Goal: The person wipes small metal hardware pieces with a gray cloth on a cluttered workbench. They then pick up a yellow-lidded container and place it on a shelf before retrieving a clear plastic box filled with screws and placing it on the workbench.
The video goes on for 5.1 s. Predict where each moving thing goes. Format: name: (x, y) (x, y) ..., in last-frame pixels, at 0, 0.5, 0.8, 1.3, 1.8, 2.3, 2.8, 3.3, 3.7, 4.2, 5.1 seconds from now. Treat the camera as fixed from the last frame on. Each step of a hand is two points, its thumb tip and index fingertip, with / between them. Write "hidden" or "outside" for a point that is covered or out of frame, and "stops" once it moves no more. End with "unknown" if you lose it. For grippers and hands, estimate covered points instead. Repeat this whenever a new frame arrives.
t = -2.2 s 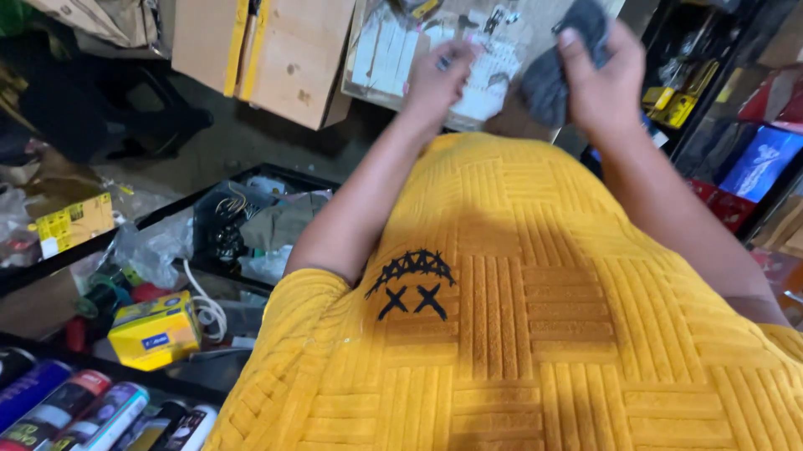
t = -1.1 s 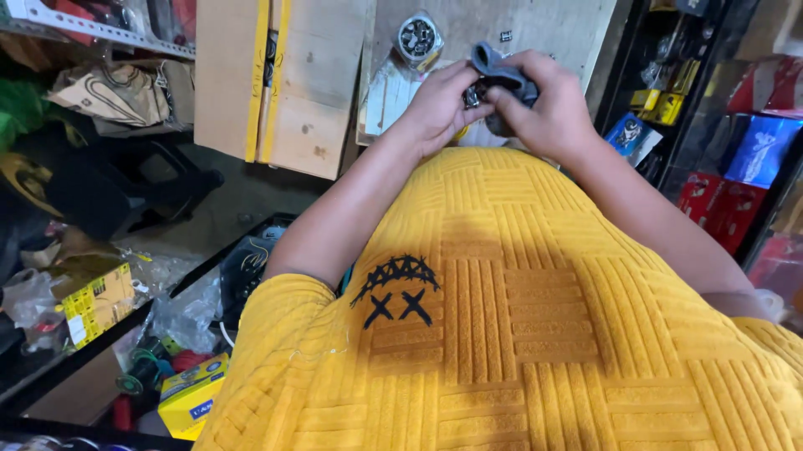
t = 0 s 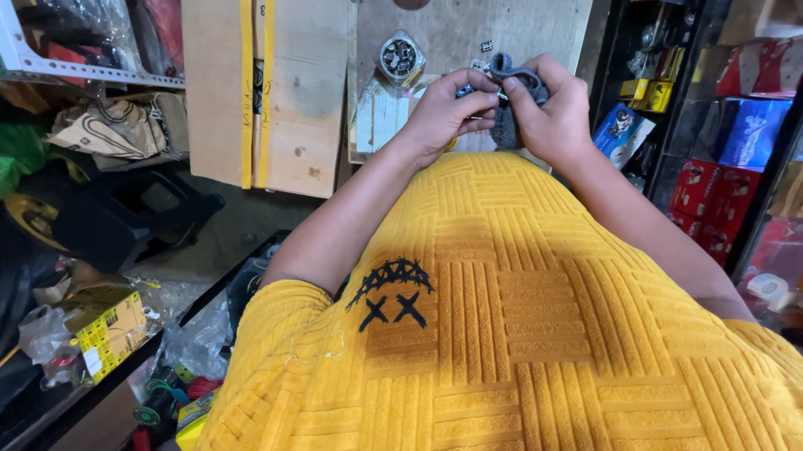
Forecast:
gray cloth: (513, 95) (510, 95) (507, 92) (503, 97) (506, 97) (501, 99) (520, 83) (508, 112) (472, 129) (431, 141) (492, 142)
handful of small metal clips: (467, 91) (464, 88) (463, 85) (465, 95) (467, 99) (472, 123) (462, 121) (427, 125) (402, 127) (417, 147) (469, 150)
left hand: (497, 96)/(492, 92) (490, 94)/(486, 89) (496, 88)/(490, 81) (499, 95)/(492, 95) (503, 103)/(498, 103) (494, 94)/(493, 104) (488, 96)/(486, 101) (389, 74)/(390, 77) (408, 107)/(424, 101) (427, 115)/(441, 127) (479, 117)/(487, 122)
right hand: (511, 80)/(519, 85) (503, 83)/(515, 86) (527, 71)/(507, 60) (506, 82)/(511, 77) (513, 81)/(517, 82) (507, 87)/(512, 89) (537, 63)/(533, 61) (526, 92)/(526, 90) (472, 126)/(481, 106) (428, 144)/(433, 137) (490, 145)/(496, 132)

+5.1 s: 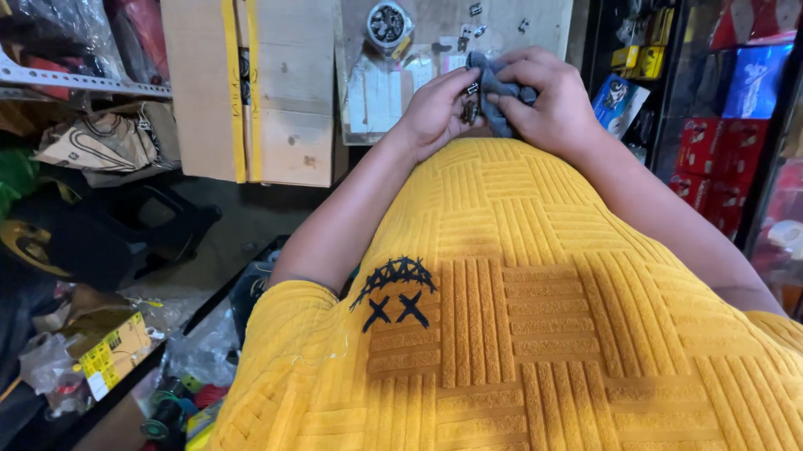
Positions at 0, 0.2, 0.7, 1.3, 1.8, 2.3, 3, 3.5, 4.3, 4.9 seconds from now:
gray cloth: (494, 91) (523, 83) (544, 64) (530, 58) (467, 81) (476, 82) (445, 80) (463, 75) (463, 72) (479, 58)
handful of small metal clips: (470, 108) (492, 99) (474, 108) (453, 118) (431, 118) (426, 109) (420, 94) hidden hidden hidden
left hand: (479, 70)/(487, 75) (498, 66)/(506, 70) (515, 86)/(518, 65) (470, 85)/(473, 83) (454, 78)/(455, 85) (389, 29)/(392, 36) (429, 38)/(460, 60) (458, 66)/(455, 63) (459, 60)/(452, 62) (395, 31)/(393, 29)
right hand: (493, 95)/(498, 80) (523, 74)/(524, 70) (543, 56)/(550, 44) (532, 48)/(539, 41) (465, 79)/(473, 70) (473, 76)/(484, 70) (441, 71)/(447, 61) (465, 66)/(471, 58) (465, 46)/(460, 42) (487, 28)/(485, 26)

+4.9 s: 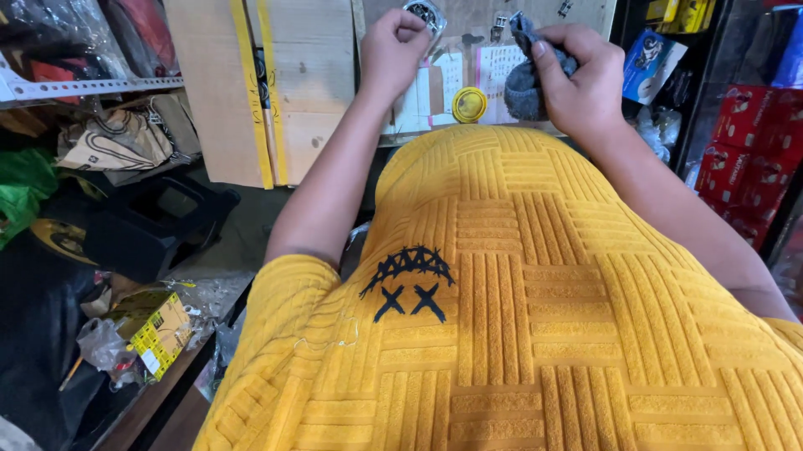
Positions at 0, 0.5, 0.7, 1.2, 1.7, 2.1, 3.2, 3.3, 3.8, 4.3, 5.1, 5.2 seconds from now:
gray cloth: (528, 75) (504, 68) (504, 67) (521, 78) (524, 82) (517, 64) (615, 76) (622, 81) (698, 102) (743, 92) (752, 119) (753, 120)
cluster of small metal clips: (501, 25) (501, 25) (501, 25) (501, 25) (501, 25) (501, 25) (501, 25) (501, 25) hidden hidden (510, 5) outside
left hand: (429, 35)/(427, 33) (485, 2)/(502, 22) outside/(527, 19) (512, 26)/(529, 30) (513, 69)/(515, 57) (505, 69)/(500, 67) (500, 67)/(502, 36) (509, 69)/(518, 30) (502, 31)/(514, 25) (506, 43)/(502, 25) outside outside
right hand: (540, 44)/(537, 39) (507, 67)/(508, 37) (504, 63)/(498, 41) (521, 59)/(526, 56) (523, 53)/(547, 74) (516, 48)/(523, 48) (635, 50)/(635, 56) (645, 55)/(644, 61) (727, 74)/(728, 76) (762, 69)/(775, 62) (786, 88)/(791, 83) (786, 91)/(792, 86)

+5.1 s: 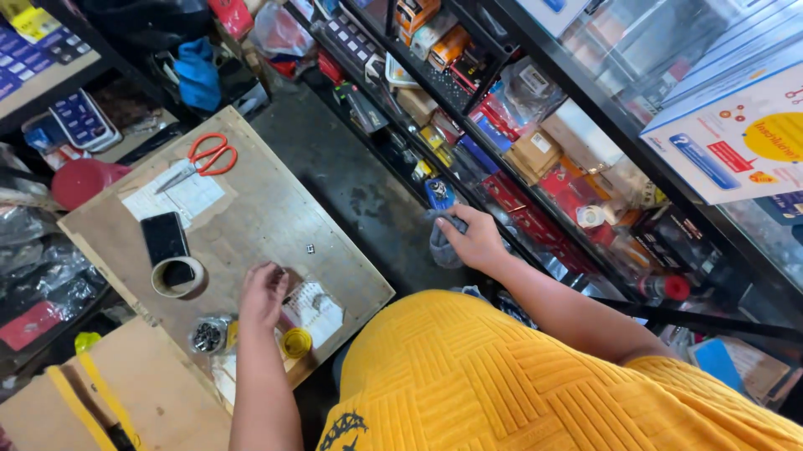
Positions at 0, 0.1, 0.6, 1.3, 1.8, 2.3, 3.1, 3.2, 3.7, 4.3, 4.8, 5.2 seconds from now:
gray cloth: (444, 241) (444, 242) (442, 252) (445, 256) (306, 334) (263, 362) (243, 402) (239, 401) (226, 409) (240, 401) (282, 353) (275, 349)
cluster of small metal clips: (271, 278) (267, 272) hidden hidden hidden (225, 391) outside outside hidden hidden hidden (220, 391)
left hand: (274, 264)/(271, 265) (262, 268)/(263, 267) (306, 233)/(297, 240) (319, 254)/(322, 262) (297, 328)/(298, 346) (264, 360)/(259, 358) (200, 414)/(201, 414) (199, 411)/(204, 410) (210, 397)/(215, 398) (226, 398)/(233, 407) (208, 356)/(200, 368) (222, 355)/(242, 341)
right hand: (439, 218)/(440, 213) (439, 220)/(441, 215) (437, 229)/(439, 223) (440, 235)/(442, 231) (302, 328)/(295, 323) (256, 362)/(247, 348) (221, 396)/(223, 379) (217, 394)/(223, 381) (215, 415)/(209, 393) (231, 393)/(243, 388) (270, 337)/(273, 334) (264, 339)/(266, 327)

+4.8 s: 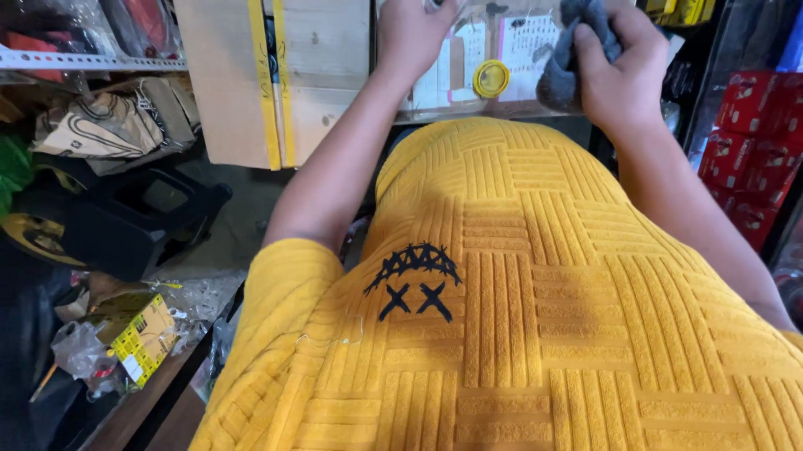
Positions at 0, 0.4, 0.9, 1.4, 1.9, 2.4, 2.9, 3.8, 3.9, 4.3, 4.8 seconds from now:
gray cloth: (572, 58) (586, 46) (537, 52) (550, 48) (540, 59) (555, 83) (516, 64) (513, 79) (514, 77) (539, 74) (550, 59)
cluster of small metal clips: hidden (479, 48) hidden hidden hidden hidden hidden (460, 58) (464, 53) (481, 30) (514, 38)
left hand: outside/(439, 7) (498, 6)/(512, 11) (523, 19)/(533, 41) (538, 19)/(535, 31) (523, 14)/(513, 31) outside/(461, 6) (457, 12)/(444, 20) (485, 55)/(481, 51) (490, 57)/(486, 43) (524, 24)/(526, 5) (540, 44)/(557, 11)
right hand: (584, 26)/(586, 25) (585, 22)/(616, 4) (535, 49)/(536, 25) (537, 32)/(558, 24) (531, 36)/(533, 16) (550, 42)/(560, 37) (519, 30)/(529, 29) (517, 48)/(522, 37) (516, 46)/(521, 32) (525, 29)/(530, 19) outside/(551, 2)

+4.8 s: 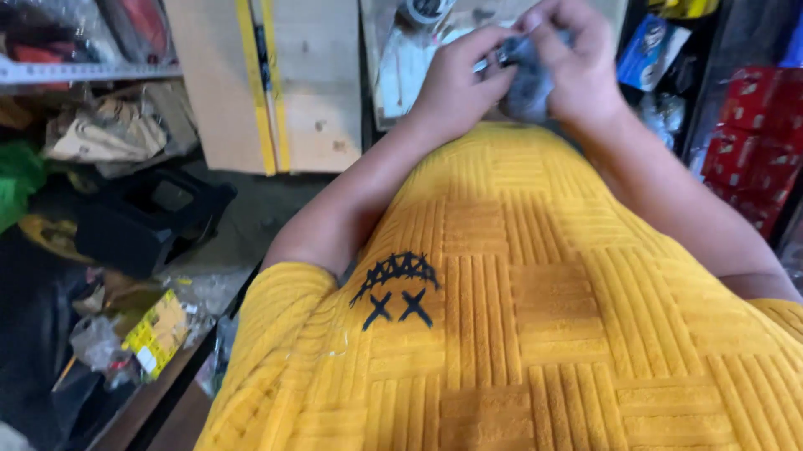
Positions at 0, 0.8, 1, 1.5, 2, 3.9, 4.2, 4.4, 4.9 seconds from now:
gray cloth: (528, 78) (561, 69) (572, 61) (510, 25) (567, 29) (519, 46) stops
round yellow lid: (481, 85) (481, 85) (481, 85) (481, 85) (481, 85) hidden outside outside outside
cluster of small metal clips: (487, 63) (447, 22) (440, 14) hidden hidden hidden hidden hidden hidden
left hand: (512, 68)/(527, 38) outside/(417, 16) outside outside/(511, 2) (434, 10)/outside unknown
right hand: (530, 15)/(523, 27) (591, 10)/(582, 21) (617, 1)/(602, 18) (525, 35)/(523, 15) (572, 22)/(583, 1) (569, 68)/(594, 47) (565, 52)/(591, 28) (572, 67)/(598, 47) (572, 70)/(595, 51)

